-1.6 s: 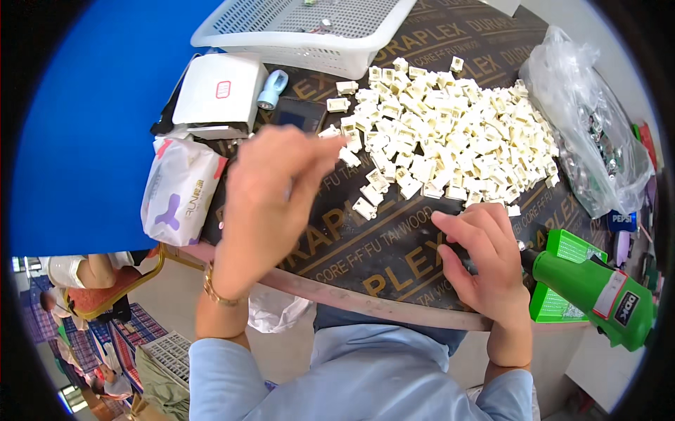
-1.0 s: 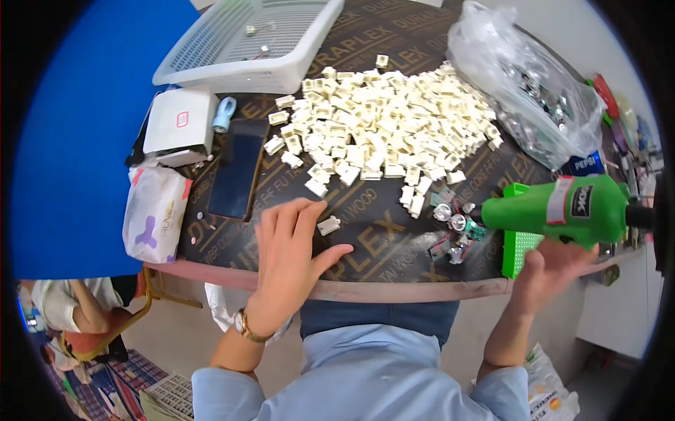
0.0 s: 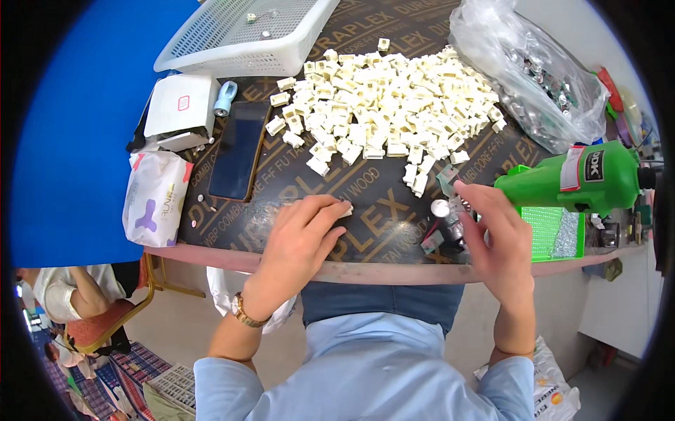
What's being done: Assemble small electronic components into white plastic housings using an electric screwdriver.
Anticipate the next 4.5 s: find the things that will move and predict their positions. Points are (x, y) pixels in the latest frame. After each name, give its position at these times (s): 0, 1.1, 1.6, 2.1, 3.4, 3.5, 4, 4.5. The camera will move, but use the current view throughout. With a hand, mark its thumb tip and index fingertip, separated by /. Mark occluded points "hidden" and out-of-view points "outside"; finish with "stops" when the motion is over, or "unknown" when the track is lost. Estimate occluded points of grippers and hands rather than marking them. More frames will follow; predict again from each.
green circuit board with wired LED reflector: (456, 218) (379, 146) (378, 156) (346, 220) (343, 221) (342, 221) (344, 225) (285, 196)
small white plastic housing: (346, 209) (345, 211) (343, 216) (341, 221) hidden hidden hidden (289, 197)
left hand: (339, 234)/(345, 205) (358, 158)/(367, 80) (381, 178)/(368, 89) (344, 247)/(339, 202) unknown
right hand: (464, 214)/(459, 187) (408, 158)/(402, 141) (389, 178)/(388, 157) (377, 233)/(363, 217) (373, 236)/(364, 222) (374, 237)/(365, 223) (378, 244)/(370, 230) (443, 266)/(428, 237)

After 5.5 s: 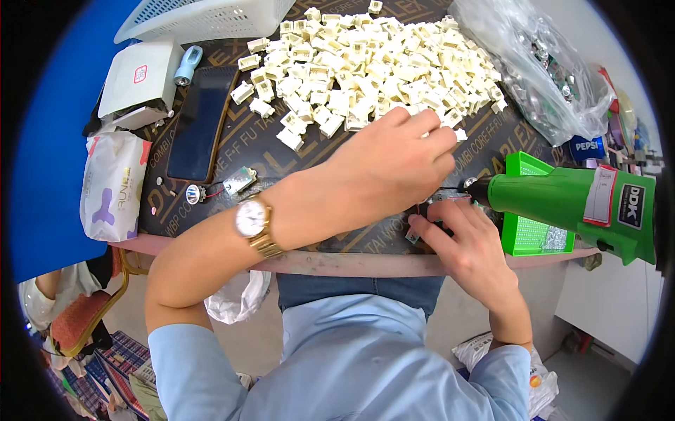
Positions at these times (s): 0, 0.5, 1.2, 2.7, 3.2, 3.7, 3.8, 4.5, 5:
green circuit board with wired LED reflector: (238, 181) (238, 181) (238, 181) (243, 179) (289, 195) (260, 239) stops
green circuit board with wired LED reflector: (416, 232) (412, 224) (387, 218) (407, 241) (400, 224) (371, 230) (365, 231) (361, 226) (355, 225)
small white plastic housing: (382, 208) (364, 232) (362, 230) (362, 230) (362, 230) (359, 230) stops
left hand: (420, 177)/(430, 166) (387, 236)/(410, 185) (341, 220)/(385, 160) (255, 202)/(244, 176) (288, 218)/(285, 185) (347, 244)/(351, 221) (344, 244)/(346, 220) stops
right hand: (434, 244)/(422, 224) (414, 231)/(423, 215) (371, 223)/(369, 190) (428, 252)/(429, 227) (415, 240)/(419, 217) (382, 247)/(383, 223) (380, 247)/(379, 224) (383, 244)/(380, 221) (378, 243)/(375, 228)

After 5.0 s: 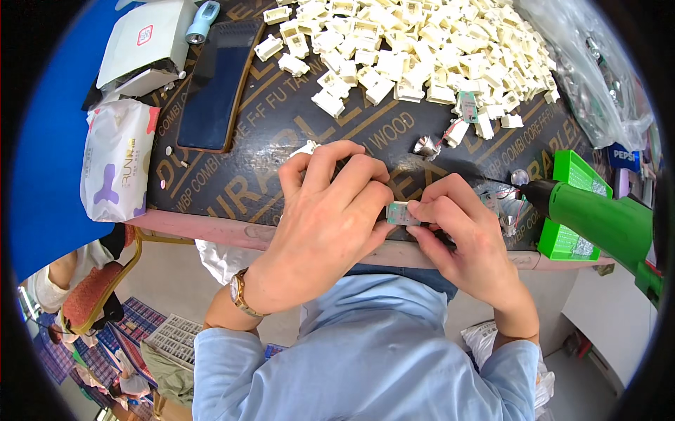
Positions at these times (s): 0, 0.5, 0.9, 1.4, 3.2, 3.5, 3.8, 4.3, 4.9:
green circuit board with wired LED reflector: (403, 214) (409, 211) (406, 211) (402, 208) (405, 211) (436, 222) (209, 195) (100, 290) (99, 246)
small white plastic housing: (397, 210) (399, 206) (401, 208) (397, 204) (397, 210) (308, 201) (213, 193) (105, 290) (99, 247)
left hand: (378, 225)/(384, 201) (377, 229)/(383, 217) (376, 226)/(384, 218) (378, 222)/(384, 218) (380, 229)/(380, 223) (412, 242)/(417, 236) (215, 211)/(199, 215) (102, 292)/(104, 286) (97, 252)/(100, 246)
right hand: (419, 229)/(418, 214) (421, 225)/(418, 206) (417, 226)/(415, 211) (414, 225)/(414, 213) (446, 227)/(449, 197) (459, 226)/(460, 205) (460, 219)/(463, 199) (442, 220)/(442, 204) (436, 226)/(434, 206)

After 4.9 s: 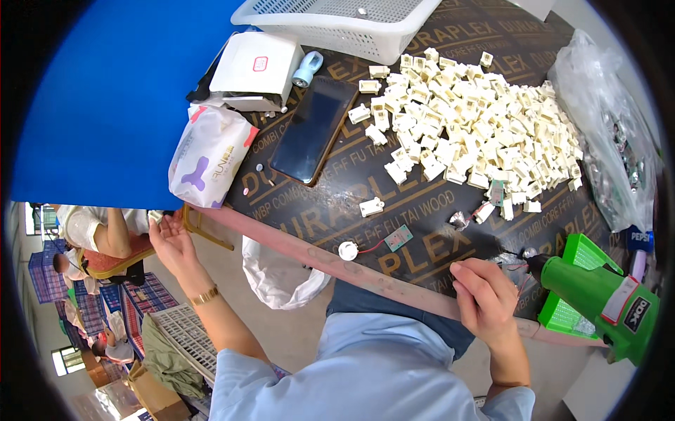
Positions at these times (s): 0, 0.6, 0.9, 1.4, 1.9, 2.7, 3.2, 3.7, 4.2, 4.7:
green circuit board with wired LED reflector: (398, 238) (398, 238) (398, 238) (398, 238) (398, 238) (398, 238) (444, 269) (453, 277) (455, 278) (408, 267)
green circuit board with wired LED reflector: (156, 215) (344, 173) (351, 179) (351, 179) (351, 179) (351, 179) (361, 186) (369, 192) (370, 192) (396, 217)
small white plastic housing: (155, 216) hidden hidden hidden hidden hidden hidden (371, 190) (371, 190) (375, 201)
left hand: (152, 219)/(156, 216) (340, 189)/(333, 186) (340, 217)/(342, 189) (424, 211)/(462, 172) (409, 219)/(447, 181) (342, 157)/(360, 137) (383, 225)/(394, 207) (350, 199)/(359, 186) (357, 201)/(363, 193) (366, 214)/(378, 183)
right hand: (455, 281)/(456, 264) (458, 272)/(459, 257) (458, 273)/(459, 256) (449, 236)/(461, 203) (441, 241)/(448, 205) (432, 267)/(423, 234) (453, 295)/(449, 268) (462, 295)/(462, 275) (463, 293)/(463, 275) (390, 223)/(393, 209)

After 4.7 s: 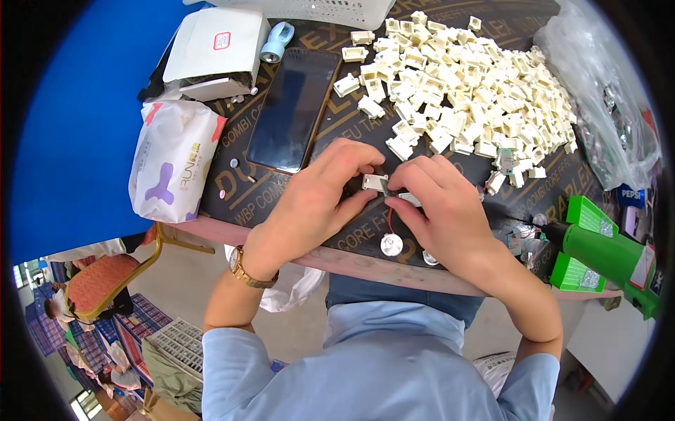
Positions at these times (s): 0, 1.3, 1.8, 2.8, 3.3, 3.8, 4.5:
green circuit board with wired LED reflector: (430, 257) (430, 257) (430, 257) (487, 266) (493, 293) (475, 254) (456, 242)
green circuit board with wired LED reflector: (401, 199) (367, 187) (364, 177) (339, 171) stops
small white plastic housing: (409, 199) (409, 199) (409, 199) (462, 222) (465, 239) (460, 241) (450, 242)
small white plastic housing: (374, 183) (363, 188) (365, 179) (344, 171) stops
left hand: (364, 199)/(376, 163) (357, 201)/(370, 147) (340, 194)/(354, 178) (451, 230)/(470, 214) (454, 268)/(475, 237) (438, 241)/(459, 225) (439, 251)/(452, 229)
right hand: (394, 205)/(398, 191) (391, 208)/(376, 193) (452, 246)/(436, 217) (491, 273)/(494, 258) (495, 299)/(500, 283) (467, 262)/(476, 247) (467, 262)/(468, 242)

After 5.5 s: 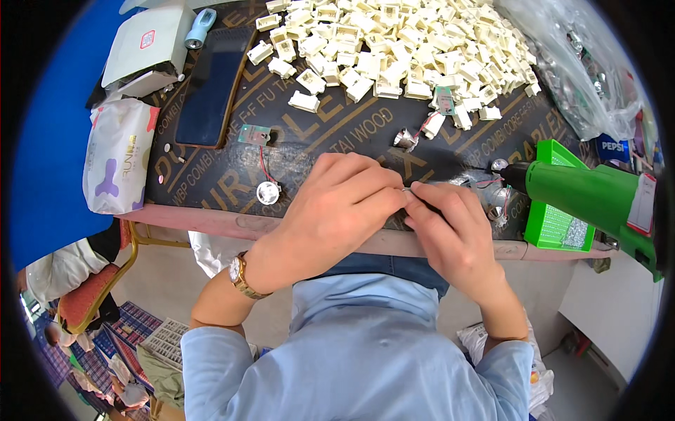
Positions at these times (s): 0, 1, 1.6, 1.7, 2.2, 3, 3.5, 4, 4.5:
green electric screwdriver: (595, 197) (595, 197) (595, 197) (595, 197) (610, 182) (611, 175) (610, 175) (604, 170) (602, 160)
green circuit board with wired LED reflector: (405, 194) (309, 148) stops
left hand: (382, 215)/(398, 201) (397, 193)/(443, 118) (370, 178)/(421, 110) (369, 190)/(422, 112) (437, 218)/(482, 161) (479, 196)/(497, 160) (473, 194)/(489, 158) (471, 189)/(489, 154) (469, 177)/(485, 146)
right hand: (414, 222)/(413, 198) (415, 194)/(433, 156) (404, 181)/(412, 135) (405, 181)/(412, 136) (601, 182)/(600, 92) unknown

